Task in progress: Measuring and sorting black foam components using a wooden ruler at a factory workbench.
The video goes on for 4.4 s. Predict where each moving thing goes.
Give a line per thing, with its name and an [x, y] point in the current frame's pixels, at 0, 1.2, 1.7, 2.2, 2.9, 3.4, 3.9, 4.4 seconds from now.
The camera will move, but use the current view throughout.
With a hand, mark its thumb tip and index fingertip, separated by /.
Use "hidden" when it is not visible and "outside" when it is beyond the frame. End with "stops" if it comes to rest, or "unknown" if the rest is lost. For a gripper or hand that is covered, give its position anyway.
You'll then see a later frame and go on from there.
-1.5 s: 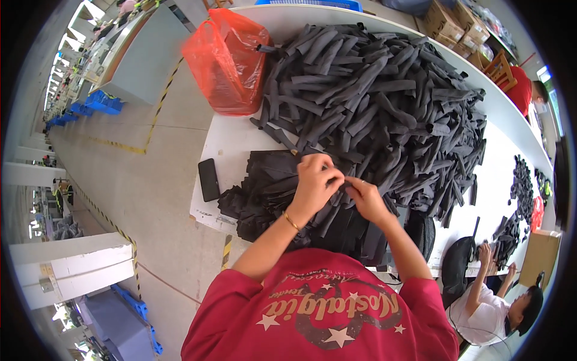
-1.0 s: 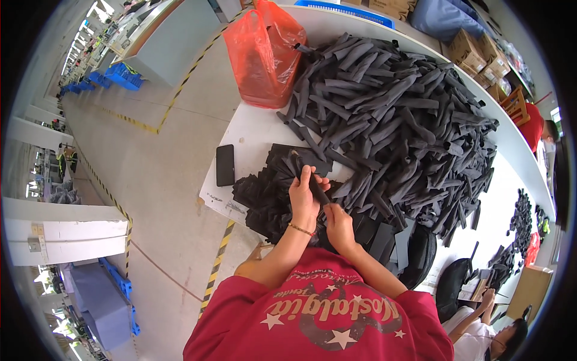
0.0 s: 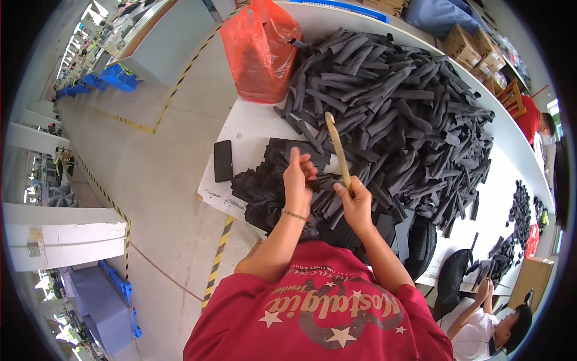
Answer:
flat wooden stick: [339, 151] [358, 162] [341, 164] [309, 173] [334, 222] [328, 157] [391, 36] [356, 158]
black fabric sleeve: hidden [308, 154] [331, 155] [308, 172] [303, 185] [333, 187] hidden hidden
left hand: [297, 154]/[308, 162] [320, 153]/[319, 153] [336, 162]/[337, 158] [303, 154]/[310, 157] [269, 146]/[284, 147] [342, 186]/[340, 186] [321, 176]/[321, 178] [313, 163]/[312, 161]
right hand: [335, 187]/[342, 188] [384, 177]/[383, 175] [359, 177]/[359, 168] [324, 195]/[325, 190] [356, 252]/[359, 248] [342, 183]/[347, 185] [377, 58]/[379, 67] [382, 174]/[380, 170]

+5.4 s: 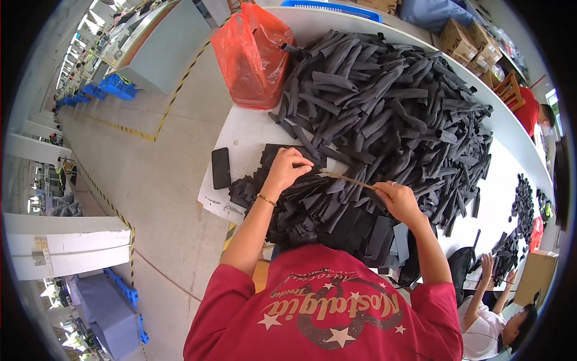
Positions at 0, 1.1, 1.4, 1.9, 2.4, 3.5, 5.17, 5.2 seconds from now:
flat wooden stick: [350, 180] [311, 171] [301, 175] [337, 225] [318, 153] [342, 176] [307, 208] [306, 210]
black fabric sleeve: [298, 168] [311, 171] [300, 176] [297, 186] [326, 184] hidden hidden hidden
black fabric sleeve: hidden hidden hidden hidden hidden [294, 164] [302, 203] [301, 205]
left hand: [309, 170]/[310, 164] [299, 169]/[287, 159] [294, 163]/[303, 165] [271, 153]/[283, 160] [333, 184]/[333, 192] [294, 168]/[293, 164] [272, 158]/[281, 160] [262, 155]/[271, 155]
right hand: [380, 192]/[378, 187] [336, 195]/[332, 185] [321, 202]/[321, 200] [354, 246]/[358, 245] [332, 176]/[337, 179] [370, 188]/[369, 182] [322, 225]/[323, 223] [326, 229]/[327, 228]

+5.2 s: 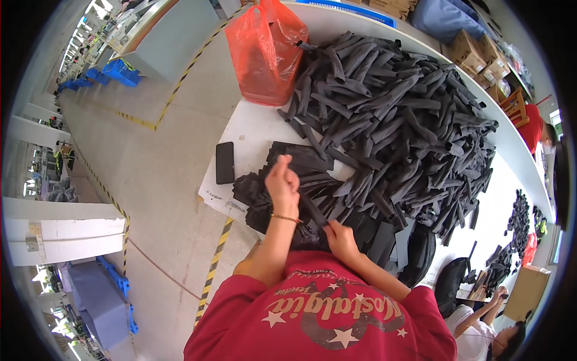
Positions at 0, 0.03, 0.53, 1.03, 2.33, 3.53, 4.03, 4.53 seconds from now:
flat wooden stick: [313, 209] [311, 211] [325, 190] [318, 194] [377, 149] [353, 172] [307, 174] [317, 194]
black fabric sleeve: [309, 205] [308, 207] [325, 190] [315, 188] [350, 183] hidden hidden hidden
black fabric sleeve: hidden hidden hidden hidden hidden [314, 160] [307, 174] [311, 183]
left hand: [282, 157]/[290, 159] [272, 153]/[281, 154] [312, 171]/[329, 172] [306, 165]/[313, 167] [350, 194]/[349, 204] [313, 162]/[313, 157] [308, 168]/[313, 165] [306, 162]/[309, 166]
right hand: [327, 228]/[328, 226] [330, 232]/[331, 230] [340, 220]/[341, 215] [329, 220]/[331, 220] [365, 175]/[365, 175] [379, 185]/[377, 174] [328, 201]/[325, 189] [328, 216]/[328, 214]

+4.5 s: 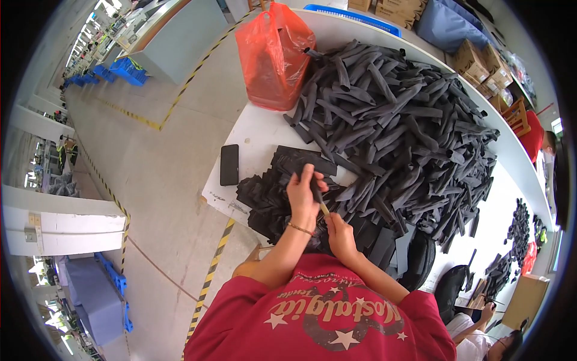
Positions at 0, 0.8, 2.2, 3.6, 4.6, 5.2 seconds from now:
flat wooden stick: [319, 198] [333, 177] [362, 179] [322, 208] [339, 253] [345, 132]
black fabric sleeve: [314, 187] [327, 193] hidden hidden hidden hidden
black fabric sleeve: hidden hidden [315, 164] [306, 180] [289, 186] [340, 184]
left hand: [309, 166]/[312, 170] [315, 165]/[320, 170] [316, 165]/[316, 161] [305, 162]/[307, 166] [269, 156]/[278, 162] [345, 196]/[342, 204]
right hand: [329, 220]/[330, 218] [339, 201]/[340, 197] [390, 193]/[389, 187] [334, 233]/[335, 233] [359, 274]/[362, 270] [348, 170]/[351, 174]

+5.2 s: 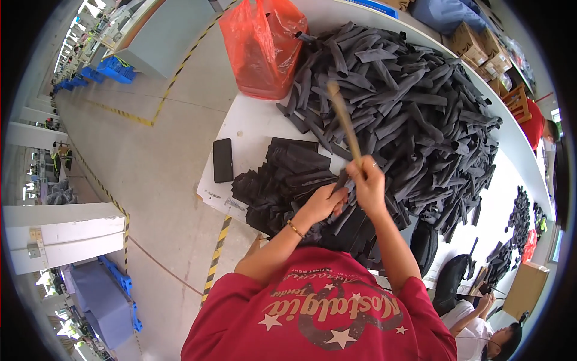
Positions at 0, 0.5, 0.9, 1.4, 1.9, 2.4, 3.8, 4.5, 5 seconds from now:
flat wooden stick: [346, 124] [411, 43] [366, 173] [337, 155] [318, 188] [344, 209] [340, 167] [341, 56] [359, 103]
black fabric sleeve: hidden [306, 153] [313, 155] [340, 157] [312, 180] [327, 182] [328, 190] [326, 127] hidden
left hand: [347, 192]/[344, 200] [331, 158]/[327, 157] [323, 154]/[324, 152] [339, 166]/[334, 154] [306, 158]/[311, 163] [311, 155]/[328, 165] [294, 157]/[303, 163] [321, 161]/[322, 176] [319, 173]/[317, 171]
right hand: [350, 165]/[353, 169] [408, 79]/[408, 78] [393, 189]/[391, 184] [357, 184]/[353, 177] [333, 211]/[331, 211] [358, 237]/[357, 239] [343, 205]/[348, 201] [346, 91]/[349, 96] [377, 135]/[377, 134]

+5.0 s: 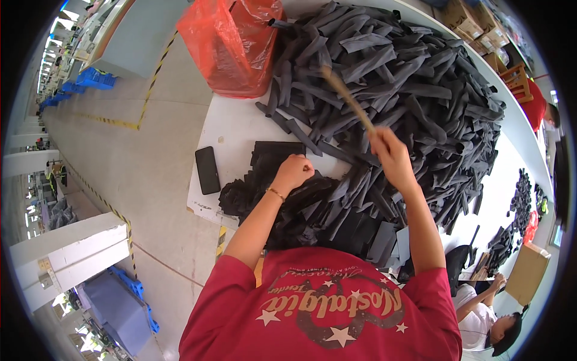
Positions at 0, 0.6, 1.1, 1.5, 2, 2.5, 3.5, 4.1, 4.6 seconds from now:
flat wooden stick: [349, 99] [353, 190] [314, 178] [304, 204] [330, 226] [335, 246] [397, 94] [349, 146] [352, 186]
black fabric sleeve: [299, 178] [300, 179] [314, 178] [292, 194] [307, 197] [298, 204] [347, 179] hidden hidden
left hand: [310, 173]/[308, 170] [309, 181]/[308, 175] [326, 197]/[312, 176] [283, 175]/[294, 177] [284, 171]/[302, 169] [269, 169]/[280, 176] [342, 206]/[341, 219] [308, 167]/[306, 166] [311, 176]/[312, 171]
right hand: [371, 138]/[371, 134] [387, 206]/[385, 199] [340, 208]/[336, 195] [321, 226]/[322, 223] [349, 255]/[351, 253] [358, 273]/[362, 270] [367, 140]/[366, 141] [384, 170]/[381, 163] [382, 197]/[379, 188]

